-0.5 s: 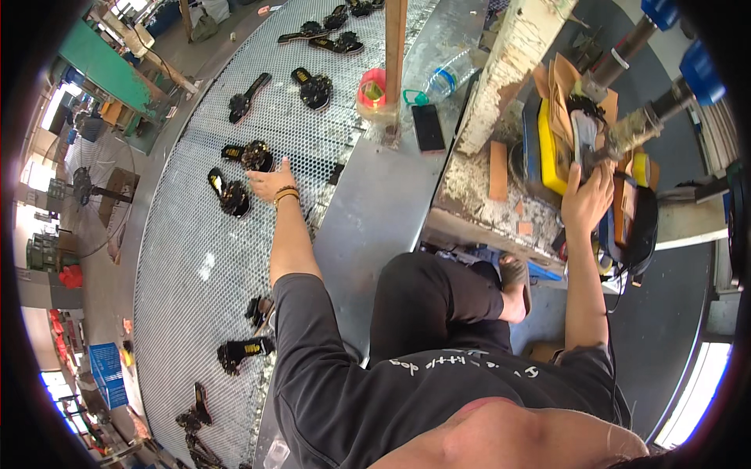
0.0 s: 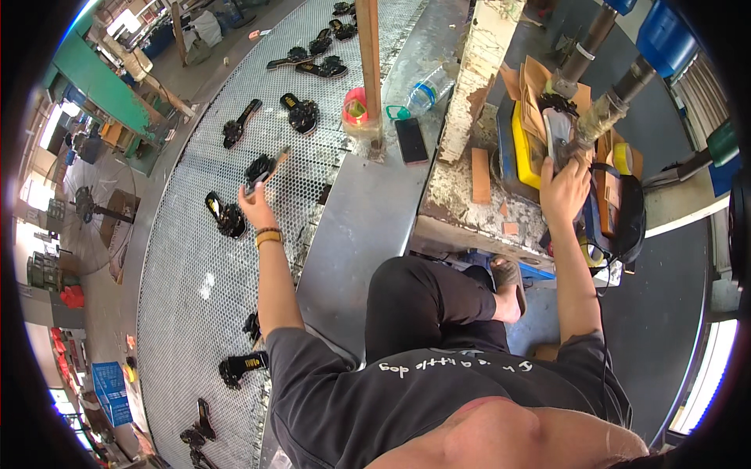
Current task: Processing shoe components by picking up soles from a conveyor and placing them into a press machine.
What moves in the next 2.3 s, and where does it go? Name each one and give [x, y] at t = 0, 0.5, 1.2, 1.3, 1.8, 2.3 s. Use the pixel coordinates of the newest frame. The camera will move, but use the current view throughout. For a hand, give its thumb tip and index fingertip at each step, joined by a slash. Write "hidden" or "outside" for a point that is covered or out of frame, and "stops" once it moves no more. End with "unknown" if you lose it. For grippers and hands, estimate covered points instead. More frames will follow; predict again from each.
black sandal with flower ornament: [263, 169] [406, 332] [398, 299] [442, 264] [553, 139] [559, 134]
black sandal with flower ornament: [560, 129] [547, 147] [212, 308] stops
left hand: [258, 184]/[245, 182] [385, 340]/[423, 315] [414, 306]/[407, 278] [460, 332]/[453, 288] [368, 296]/[377, 284] [242, 243]/[209, 254]
right hand: [551, 159]/[575, 156] [552, 152]/[556, 152] [421, 333]/[435, 300] [461, 307]/[474, 276] [538, 161]/[569, 169] [554, 164]/[575, 159]

